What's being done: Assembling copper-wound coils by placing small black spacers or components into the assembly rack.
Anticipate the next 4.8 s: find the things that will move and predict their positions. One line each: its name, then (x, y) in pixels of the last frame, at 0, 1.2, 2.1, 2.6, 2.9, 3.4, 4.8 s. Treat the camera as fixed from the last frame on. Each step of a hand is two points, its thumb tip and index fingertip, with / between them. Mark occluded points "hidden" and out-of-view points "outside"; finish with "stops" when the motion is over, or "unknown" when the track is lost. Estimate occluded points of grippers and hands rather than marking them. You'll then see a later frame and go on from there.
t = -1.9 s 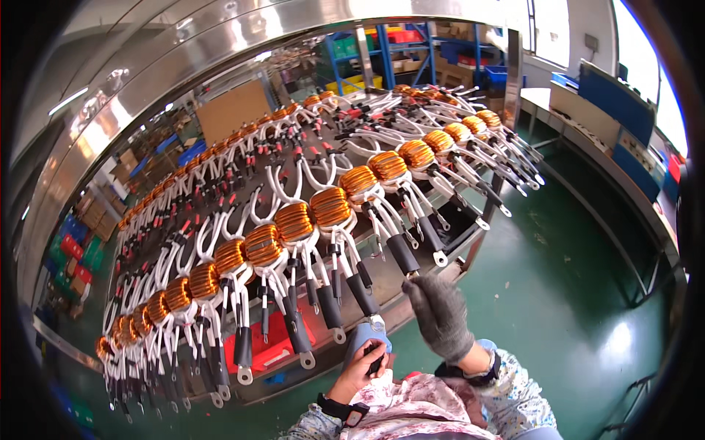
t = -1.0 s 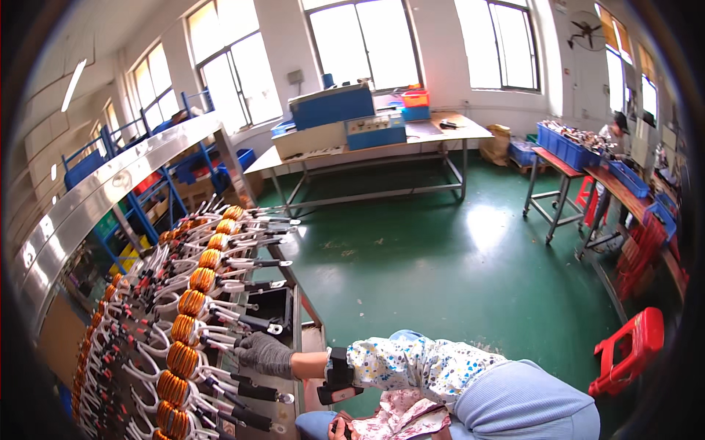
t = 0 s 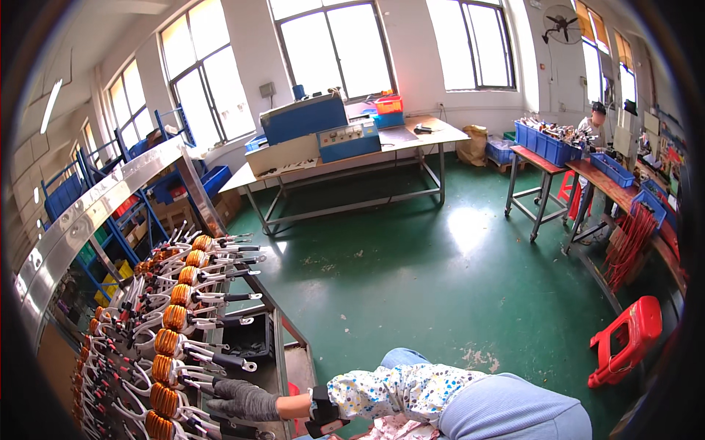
bunch of black sleeves: hidden hidden (335, 427) (325, 438) outside outside outside
small black sleeve: hidden hidden hidden (331, 421) (331, 419) (244, 374) (225, 384)
left hand: outside (310, 417)/(318, 425) (323, 422)/(317, 420) (320, 428)/(315, 426) (328, 432)/(322, 429) outside outside
right hand: (211, 399)/(214, 396) (348, 435)/(353, 426) (346, 439)/(341, 434) (345, 425)/(346, 423) (331, 408)/(328, 406) (243, 365)/(249, 381) (222, 376)/(225, 386)

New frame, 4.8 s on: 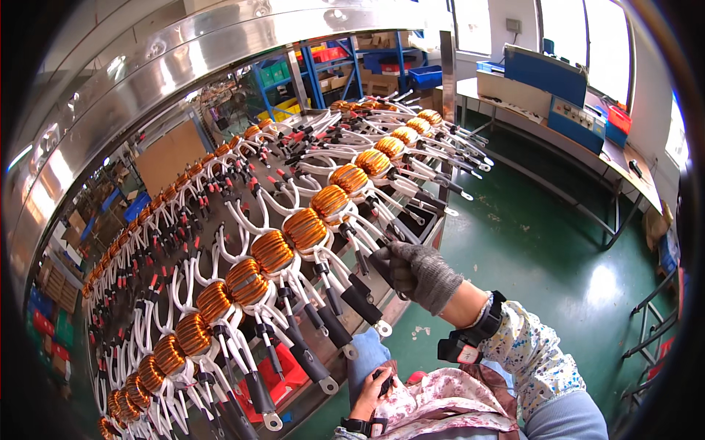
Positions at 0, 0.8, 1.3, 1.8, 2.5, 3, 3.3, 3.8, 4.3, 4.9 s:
bunch of black sleeves: (383, 382) (386, 381) (383, 381) (386, 380) (390, 360) (403, 346) (396, 346) (392, 302) hidden hidden
small black sleeve: hidden hidden hidden hidden hidden hidden (431, 322) (402, 250) (398, 264) (397, 259)
left hand: (387, 369)/(388, 374) (389, 370)/(389, 373) (389, 371)/(390, 375) (392, 369)/(392, 374) (409, 360)/(404, 360) (418, 351)/(417, 336) (413, 337)/(415, 344) (394, 283)/(402, 281) (405, 267)/(407, 263) (405, 273)/(408, 266)
right hand: (386, 244)/(381, 255) (384, 231)/(383, 242) (378, 232)/(376, 243) (383, 229)/(383, 243) (383, 227)/(375, 244) (411, 342)/(416, 333) (431, 304)/(428, 299) (406, 242)/(400, 254) stops

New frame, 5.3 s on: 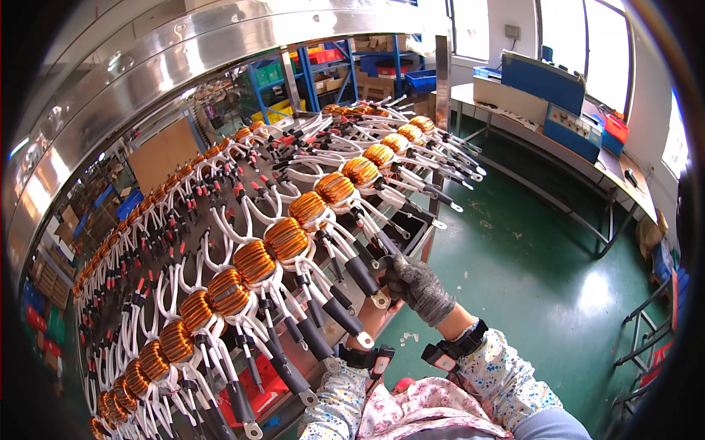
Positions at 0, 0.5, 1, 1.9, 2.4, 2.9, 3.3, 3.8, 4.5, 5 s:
left hand: (393, 284)/(398, 276) (390, 283)/(396, 274) (389, 281)/(398, 277) (396, 288)/(398, 287) (403, 266)/(405, 269) (409, 282)/(410, 286) (392, 309)/(395, 309) (393, 318)/(392, 320) (391, 339)/(389, 350) (363, 391)/(364, 401)
right hand: (395, 258)/(385, 268) (395, 261)/(381, 262) (396, 262)/(382, 261) (385, 240)/(379, 257) (403, 224)/(395, 232) (404, 232)/(395, 237) (378, 256)/(371, 257) (374, 268)/(368, 278) (415, 258)/(410, 261) (432, 246)/(429, 237)

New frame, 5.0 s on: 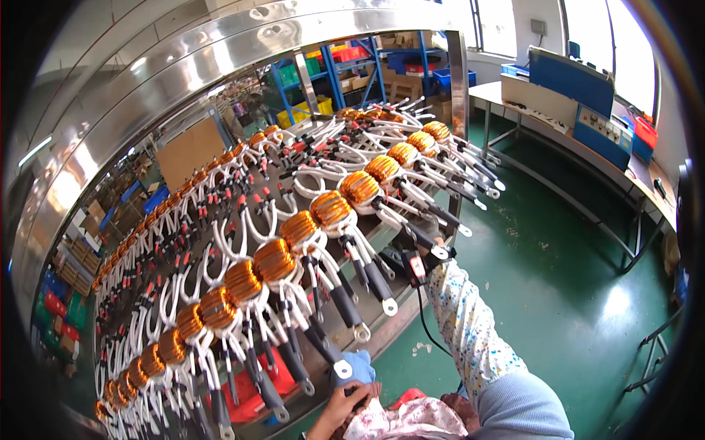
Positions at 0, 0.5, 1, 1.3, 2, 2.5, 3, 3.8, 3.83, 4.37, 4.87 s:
bunch of black sleeves: hidden hidden (381, 369) (402, 368) (412, 351) (383, 330) stops
small black sleeve: hidden hidden hidden hidden hidden (397, 290) (396, 293) (385, 293) (385, 294) (383, 272) hidden
left hand: (366, 387)/(367, 397) (346, 389)/(351, 397) (401, 365)/(394, 362) (418, 367)/(408, 360) (428, 353)/(423, 345) (385, 311)/(390, 317) (386, 310)/(390, 320) stops
right hand: (439, 243)/(435, 234) (426, 219)/(419, 212) (413, 308)/(407, 303) (412, 375)/(413, 366) (427, 351)/(423, 339) (416, 280)/(398, 297) (409, 280)/(397, 298) (403, 281)/(392, 293) (401, 281)/(391, 293) (396, 257)/(388, 272) (394, 254)/(381, 270)

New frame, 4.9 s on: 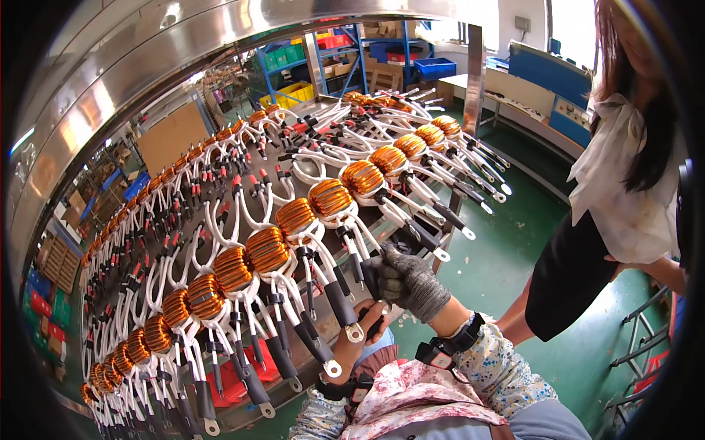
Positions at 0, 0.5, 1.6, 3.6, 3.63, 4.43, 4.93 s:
bunch of black sleeves: (372, 323) (372, 323) (383, 334) (420, 286) stops
small black sleeve: hidden hidden hidden (420, 256) (421, 255) (395, 238) hidden
left hand: (378, 304)/(381, 317) (378, 304)/(381, 314) (367, 308)/(399, 317) (425, 263)/(429, 263) (425, 263)/(427, 264) (426, 276)/(425, 277) (427, 272)/(427, 280)
right hand: (391, 247)/(376, 262) (390, 237)/(370, 253) (406, 274)/(399, 286) (442, 247)/(425, 261) (438, 246)/(423, 259) (411, 223)/(400, 239) (415, 226)/(406, 240)

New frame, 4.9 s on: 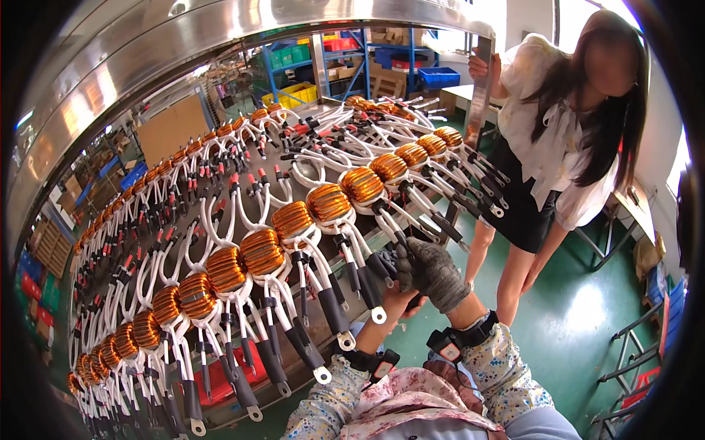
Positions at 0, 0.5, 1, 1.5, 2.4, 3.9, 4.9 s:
bunch of black sleeves: (413, 301) (412, 300) (404, 321) (400, 326) (421, 296) (408, 308) (404, 323)
left hand: (420, 282)/(420, 291) (404, 277)/(426, 280) (399, 297)/(416, 302) (410, 317)/(410, 318) (420, 276)/(428, 284) (397, 289)/(424, 294) (391, 303)/(415, 306)
right hand: (411, 237)/(401, 250) (417, 316)/(421, 303) (407, 319)/(413, 311) (416, 313)/(414, 306) (440, 249)/(442, 236) (410, 325)/(411, 311) (409, 340)/(409, 325)

